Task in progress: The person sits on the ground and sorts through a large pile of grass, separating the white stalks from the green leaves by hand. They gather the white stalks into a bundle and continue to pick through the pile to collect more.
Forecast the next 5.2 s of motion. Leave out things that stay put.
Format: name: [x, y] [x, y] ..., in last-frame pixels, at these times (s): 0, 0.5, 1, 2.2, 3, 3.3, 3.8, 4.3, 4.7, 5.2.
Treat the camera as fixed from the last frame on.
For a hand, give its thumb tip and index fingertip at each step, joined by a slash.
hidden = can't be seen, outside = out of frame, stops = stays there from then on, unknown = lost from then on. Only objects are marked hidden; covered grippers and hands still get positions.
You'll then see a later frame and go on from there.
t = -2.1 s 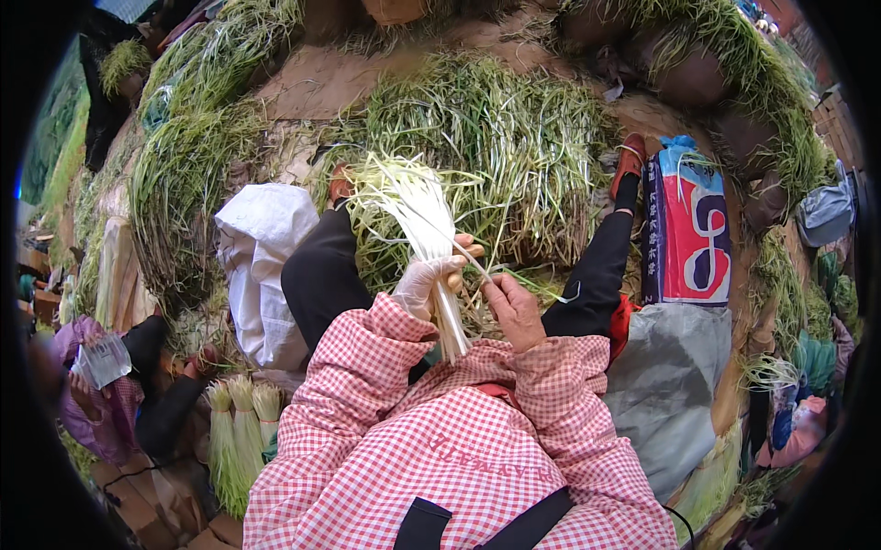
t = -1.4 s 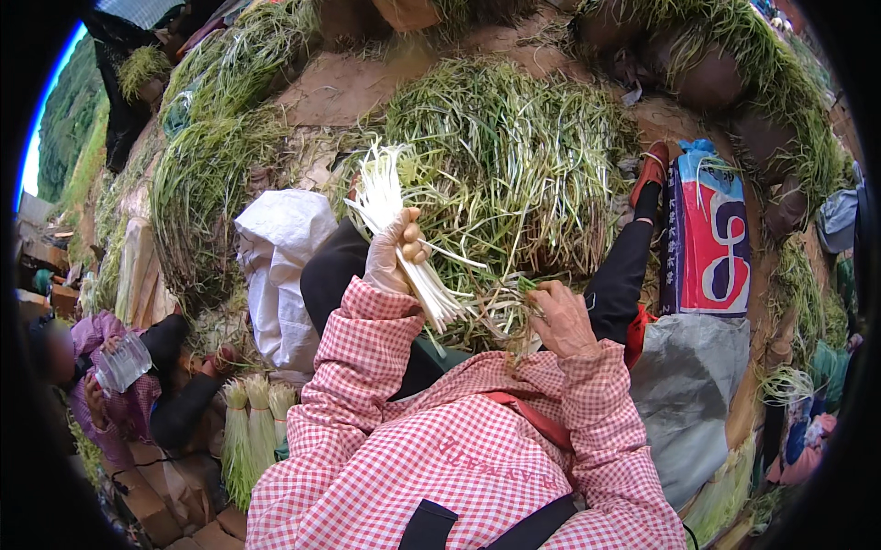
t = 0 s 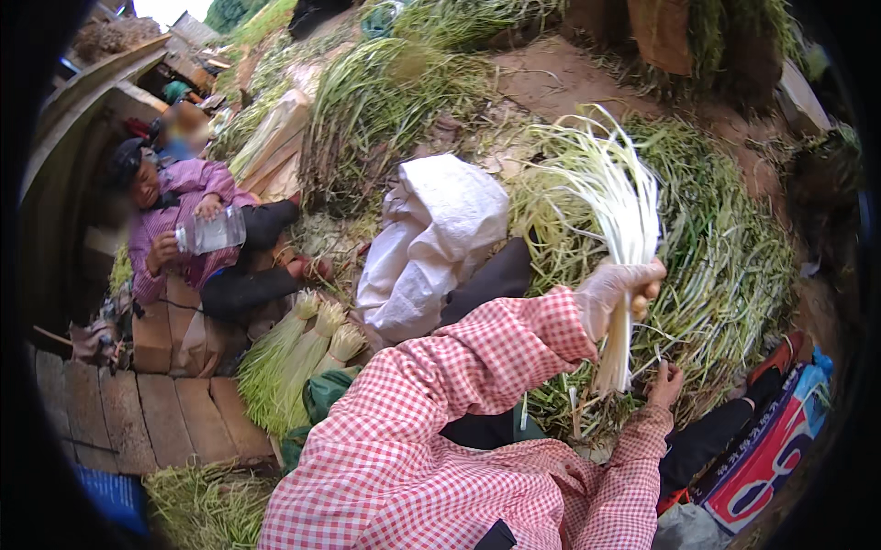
bundle of white stalks: [630, 247] [643, 267] [646, 274] [621, 310] [613, 332] [634, 322] [634, 322] [633, 326] [623, 329] [614, 317]
single leafy stalk: [655, 351] hidden hidden [641, 424] [649, 423] hidden hidden hidden [658, 361] [635, 329]
left hand: [661, 268]/[655, 272] [673, 287]/[670, 296] [679, 299]/[675, 307] [644, 298]/[641, 305] [632, 335]/[631, 343] [651, 360]/[647, 363] [651, 363]/[645, 365] [646, 371]/[649, 362] [637, 372]/[642, 357] [637, 344]/[639, 327]
right hand: [662, 361]/[663, 367] [700, 346]/[696, 348] [687, 342]/[683, 343] [610, 435]/[607, 432] [613, 428]/[610, 424] [614, 422]/[614, 421] [646, 401]/[646, 395] [637, 392]/[644, 379] [622, 381]/[621, 381] [578, 428]/[583, 429]

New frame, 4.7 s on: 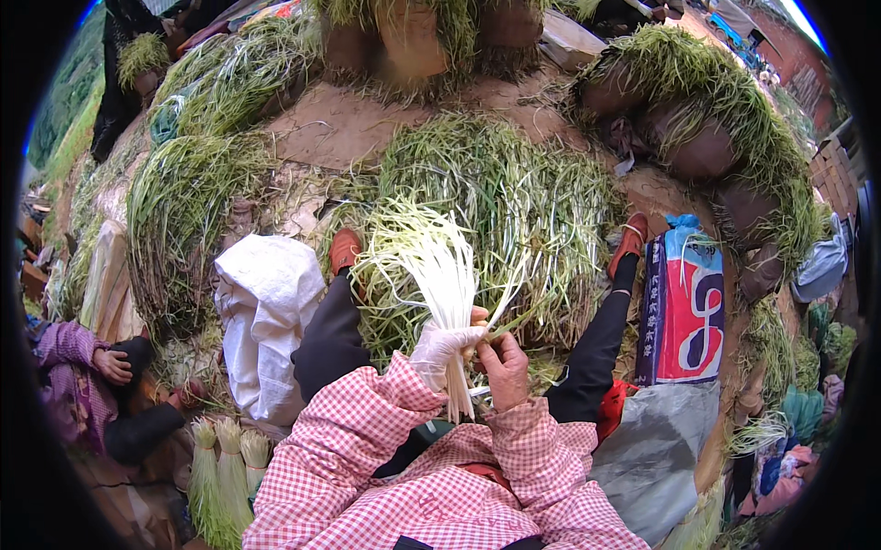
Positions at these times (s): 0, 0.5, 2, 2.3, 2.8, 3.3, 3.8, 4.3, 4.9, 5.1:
bundle of white stalks: [449, 302] [432, 296] [380, 288] [394, 290] [392, 290] [386, 293] [407, 295] [435, 310] [432, 305] [429, 306]
single leafy stalk: [498, 309] [466, 298] [460, 324] [459, 328] hidden hidden hidden hidden hidden hidden
single leafy stalk: hidden hidden hidden hidden hidden [544, 259] [554, 244] [465, 325] [484, 310] [462, 315]
left hand: [483, 327]/[482, 314] [465, 306]/[460, 293] [393, 262]/[399, 266] [415, 272]/[414, 273] [412, 278]/[413, 277] [397, 292]/[404, 287] [432, 297]/[431, 294] [466, 322]/[461, 314] [466, 319]/[460, 308] [460, 315]/[455, 304]
right hand: [479, 342]/[479, 343] [481, 402]/[487, 401] [548, 368]/[544, 362] [503, 362]/[498, 345] [481, 329]/[472, 326] [544, 282]/[545, 283] [540, 278]/[540, 279] [462, 399]/[466, 389] [480, 325]/[480, 337] [467, 365]/[469, 374]

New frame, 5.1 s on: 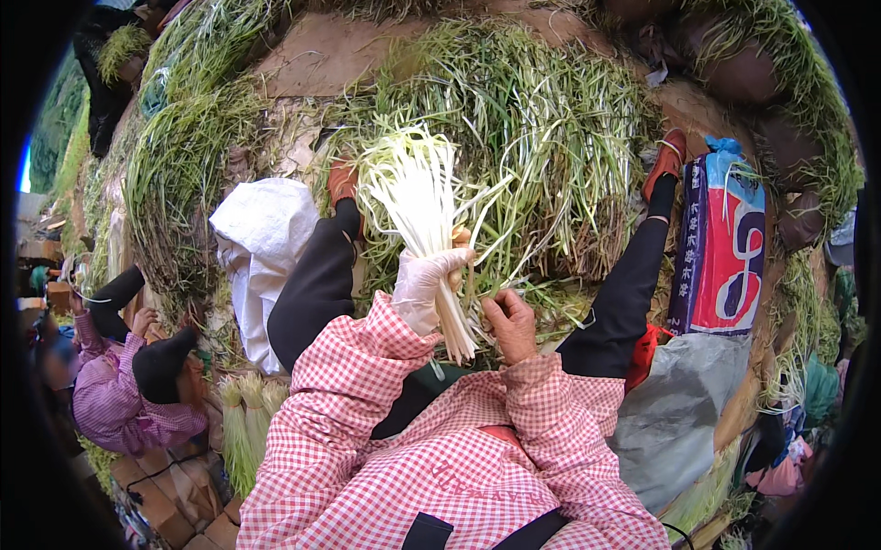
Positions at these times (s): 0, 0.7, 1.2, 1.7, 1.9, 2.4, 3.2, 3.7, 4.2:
bundle of white stalks: [431, 241] [432, 241] [439, 245] [435, 248] [433, 248] [457, 265] [405, 246] [377, 243] [416, 240]
single leafy stalk: [475, 247] [486, 260] [498, 273] [472, 262] [486, 284] [503, 233] [425, 187] hidden hidden
single leafy stalk: hidden hidden hidden hidden hidden hidden hidden [466, 219] [453, 231]
left hand: [469, 251]/[464, 237] [470, 252]/[464, 240] [475, 258]/[476, 242] [463, 255]/[465, 253] [462, 262]/[465, 261] [484, 303]/[480, 301] [423, 253]/[438, 253] [414, 246]/[411, 237] [448, 251]/[449, 242]
right hand: [484, 304]/[487, 313] [535, 248]/[533, 242] [501, 309]/[500, 302] [477, 327]/[477, 323] [502, 290]/[489, 298] [523, 189]/[512, 195] [533, 231]/[523, 228] [476, 268]/[481, 264] [453, 260]/[453, 269]

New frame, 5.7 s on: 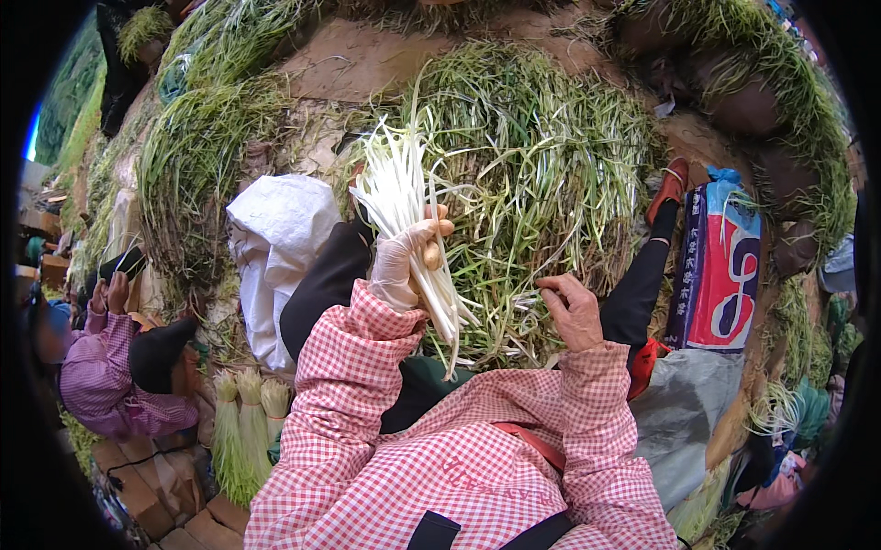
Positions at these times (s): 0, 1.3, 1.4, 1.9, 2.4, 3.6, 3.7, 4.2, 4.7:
bundle of white stalks: [410, 236] [411, 241] [436, 245] [411, 238] [432, 238] [430, 244] [428, 242] [352, 232] [399, 229]
single leafy stalk: [436, 234] [455, 278] [468, 282] [458, 280] [473, 277] [481, 291] [475, 292] hidden hidden
left hand: [431, 222]/[438, 209] [437, 226]/[438, 215] [460, 238]/[462, 235] [437, 225]/[438, 225] [461, 234]/[460, 233] [457, 237]/[455, 235] [455, 237]/[454, 235] [335, 210]/[348, 198] [414, 225]/[418, 224]
right hand: [544, 292]/[543, 275] [489, 319]/[478, 316] [487, 313]/[477, 310] [659, 343]/[649, 349] [490, 314]/[492, 306] [524, 319]/[527, 297] [511, 317]/[512, 296] [525, 263]/[525, 260] [568, 247]/[572, 248]

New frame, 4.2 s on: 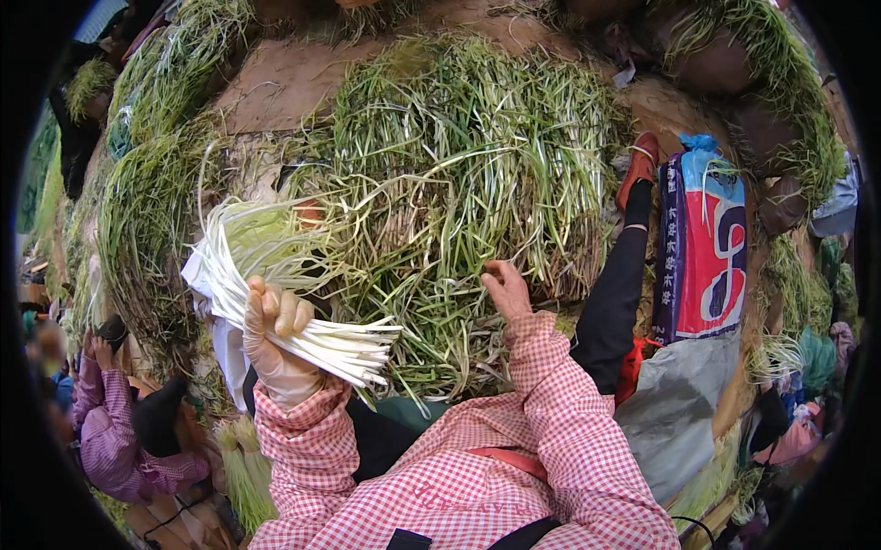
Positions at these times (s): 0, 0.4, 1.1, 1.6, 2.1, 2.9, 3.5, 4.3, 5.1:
bundle of white stalks: [273, 316] [320, 301] [393, 305] [404, 309] [403, 307] [390, 309] [340, 301] [367, 297] [395, 301]
single leafy stalk: hidden [534, 218] [498, 264] [445, 277] [440, 275] [423, 280] [411, 331] [422, 337] hidden
left hand: [250, 297]/[260, 281] [333, 295]/[341, 288] [425, 314]/[423, 303] [439, 324]/[435, 313] [440, 318]/[440, 309] [437, 320]/[430, 298] [355, 285]/[362, 284] [394, 289]/[395, 285] [414, 297]/[426, 289]
right hand: [485, 280]/[485, 274] [532, 251]/[536, 250] [496, 341]/[500, 326] [459, 319]/[456, 317] [458, 299]/[456, 292] [543, 268]/[549, 263] [476, 354]/[471, 361] [455, 375]/[451, 360] [463, 388]/[466, 381]

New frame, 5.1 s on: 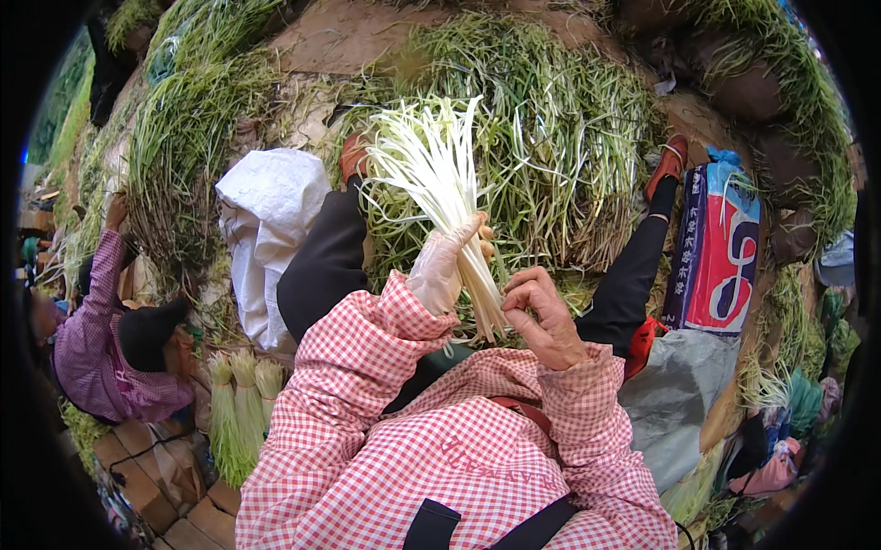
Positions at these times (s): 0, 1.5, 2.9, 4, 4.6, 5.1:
bundle of white stalks: [454, 220] [405, 205] [454, 233] [453, 237] [444, 223] [423, 217]
single leafy stalk: hidden [511, 204] [504, 225] [496, 229] [476, 226] [454, 213]
left hand: [477, 215]/[483, 216] [434, 205]/[431, 203] [489, 251]/[485, 241] [488, 257]/[482, 247] [476, 239]/[472, 225] [456, 220]/[453, 204]
right hand: [509, 311]/[513, 304] [503, 260]/[509, 255] [508, 293]/[517, 282] [501, 293]/[509, 287] [486, 267]/[478, 241] [513, 274]/[514, 243]

